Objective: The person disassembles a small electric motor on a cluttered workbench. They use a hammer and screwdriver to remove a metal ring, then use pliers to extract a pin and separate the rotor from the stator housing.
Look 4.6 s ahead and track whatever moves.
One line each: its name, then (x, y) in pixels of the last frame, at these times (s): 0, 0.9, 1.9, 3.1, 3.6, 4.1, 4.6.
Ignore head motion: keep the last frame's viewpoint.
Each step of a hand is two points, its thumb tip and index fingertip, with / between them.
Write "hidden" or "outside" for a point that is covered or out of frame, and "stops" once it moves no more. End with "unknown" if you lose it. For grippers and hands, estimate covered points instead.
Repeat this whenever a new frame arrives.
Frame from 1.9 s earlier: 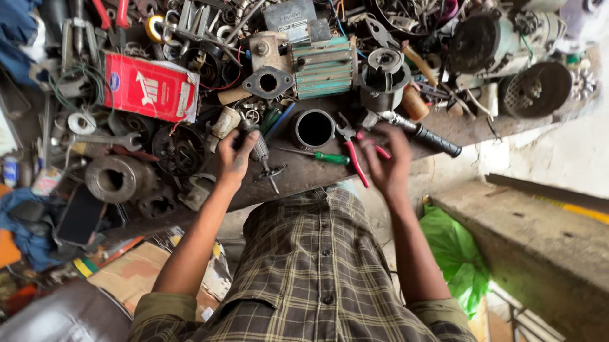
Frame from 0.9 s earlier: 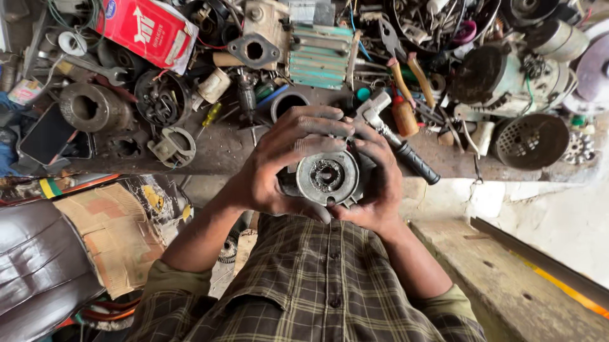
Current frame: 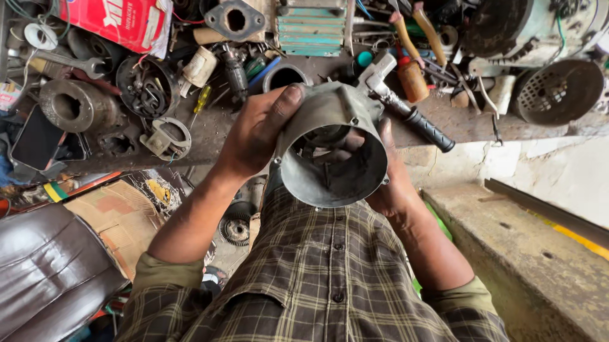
grey metal motor housing: (331, 147) (339, 142) (322, 177) (307, 166) (311, 164) (311, 164) (278, 149)
left hand: (289, 91)/(317, 112) (288, 162)/(309, 87) (316, 228)/(285, 185) (312, 218)/(285, 166) (316, 216)/(302, 165) (313, 214)/(304, 139) (285, 194)/(271, 123)
right hand: (392, 121)/(328, 134) (391, 121)/(338, 128) (349, 231)/(358, 165) (341, 214)/(345, 151) (340, 209)/(348, 145) (342, 206)/(346, 136) (312, 187)/(317, 123)

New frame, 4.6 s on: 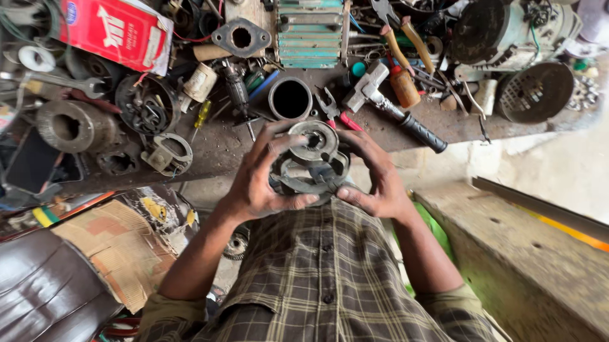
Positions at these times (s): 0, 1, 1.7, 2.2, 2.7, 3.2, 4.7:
grey metal motor housing: (310, 160) (186, 105) (207, 107) (211, 113) (214, 119) (216, 124) (335, 140)
left hand: (314, 203)/(302, 135) (134, 95)/(179, 90) (153, 98)/(191, 98) (156, 101)/(191, 103) (162, 104)/(195, 110) (166, 112)/(201, 119) (283, 175)/(260, 144)
right hand: (340, 196)/(342, 134) (182, 142)/(190, 80) (197, 150)/(226, 89) (201, 161)/(233, 98) (202, 163)/(234, 105) (206, 167)/(235, 111) (330, 164)/(345, 134)

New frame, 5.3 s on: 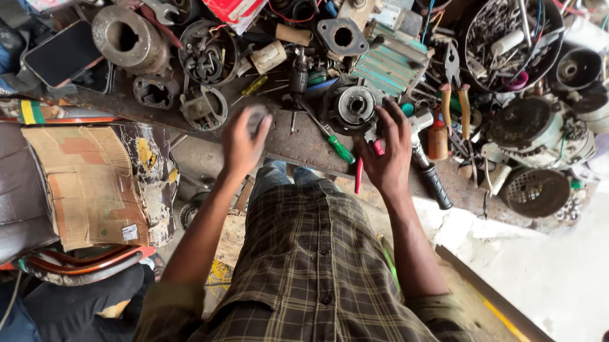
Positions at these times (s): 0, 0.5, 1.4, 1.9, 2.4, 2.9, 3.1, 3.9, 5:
dark rotor with shaft: (299, 78) (290, 67) (352, 79) (356, 100) stops
ring-shaped motor end bracket: (204, 107) (204, 107) (204, 107) (204, 107) (204, 107) (220, 106) (307, 84) (266, 169) (284, 326)
left hand: (273, 118)/(266, 109) (303, 78)/(286, 62) (368, 105)/(358, 73) (303, 111)/(291, 80) (205, 127)/(175, 118) (225, 121)/(198, 87) (288, 109)/(279, 47) (231, 180)/(245, 163) outside/(280, 331)
right hand: (355, 138)/(376, 107) (357, 147)/(376, 124) (359, 149)/(376, 127) (330, 152)/(337, 143) (242, 150)/(243, 137) (258, 155)/(262, 140) (291, 164)/(298, 156) (328, 227)/(329, 211) (409, 225)/(403, 206)

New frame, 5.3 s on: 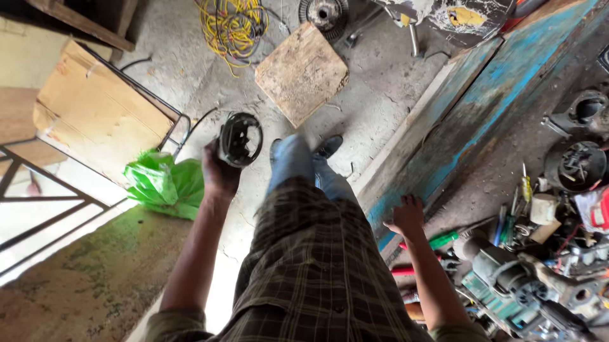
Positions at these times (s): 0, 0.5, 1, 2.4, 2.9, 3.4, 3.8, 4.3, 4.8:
ring-shaped motor end bracket: (240, 140) (251, 126) (263, 117) (247, 43) (258, 48) (279, 62) (298, 62) (301, 64) (292, 60)
small wooden stool: (301, 74) (301, 74) (301, 74) (389, 129) (390, 49) stops
left hand: (209, 141)/(226, 131) (230, 128)/(244, 117) (241, 119)/(253, 107) (237, 41)/(249, 33) (247, 45)/(260, 38) (278, 66)/(273, 50) (282, 53)/(296, 53) (284, 53)/(300, 53) (285, 53)/(293, 47)
right hand: (381, 223)/(394, 210) (373, 182)/(383, 176) (337, 118)/(340, 116) (416, 131)/(424, 129) (328, 50)/(335, 54) (321, 60)/(325, 60) (338, 66)/(340, 62) (356, 39)/(359, 36) (359, 21)/(363, 16)

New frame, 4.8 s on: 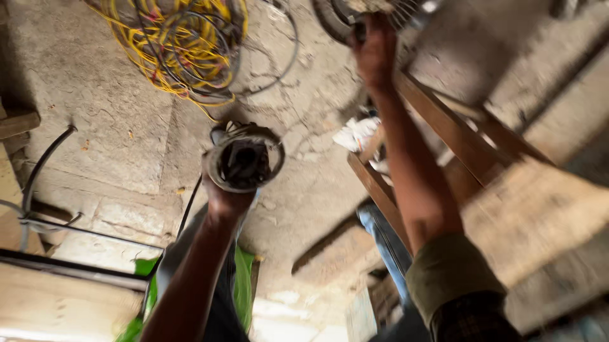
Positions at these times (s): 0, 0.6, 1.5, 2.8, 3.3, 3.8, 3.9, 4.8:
ring-shaped motor end bracket: (245, 159) (419, 277) hidden hidden hidden hidden hidden hidden
left hand: (225, 156)/(244, 135) (395, 206)/(514, 229) unknown
right hand: (358, 41)/(361, 32) outside unknown

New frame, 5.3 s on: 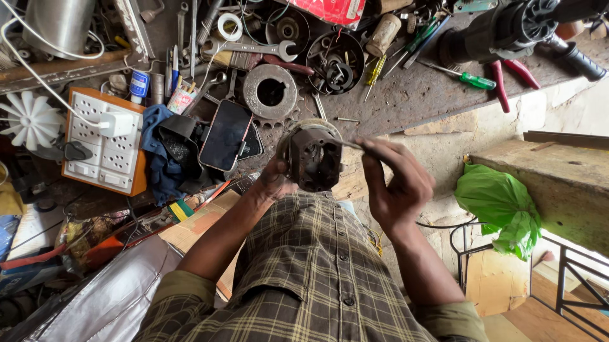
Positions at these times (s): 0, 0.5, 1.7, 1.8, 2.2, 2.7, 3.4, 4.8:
ring-shaped motor end bracket: (301, 143) (302, 146) (311, 157) (313, 157) (314, 152) stops
dark laminated stator core: (317, 160) (314, 163) (336, 171) (338, 172) (348, 159) (351, 158) (351, 157) (340, 166)
long thin bolt: (348, 144) (328, 155) hidden hidden hidden hidden hidden hidden
left hand: (285, 168)/(321, 134) (283, 171)/(316, 130) (308, 196)/(310, 140) (308, 195)/(311, 138) (311, 186)/(316, 132) (312, 188)/(316, 133) (310, 185)/(313, 126) (310, 183)/(312, 129)
right hand: (363, 155)/(368, 144) (342, 167)/(345, 163) (355, 166)/(360, 166) (352, 165)/(361, 163) (341, 178)/(376, 142) (339, 178)/(377, 146) (341, 179)/(378, 149) (354, 153)/(366, 160)

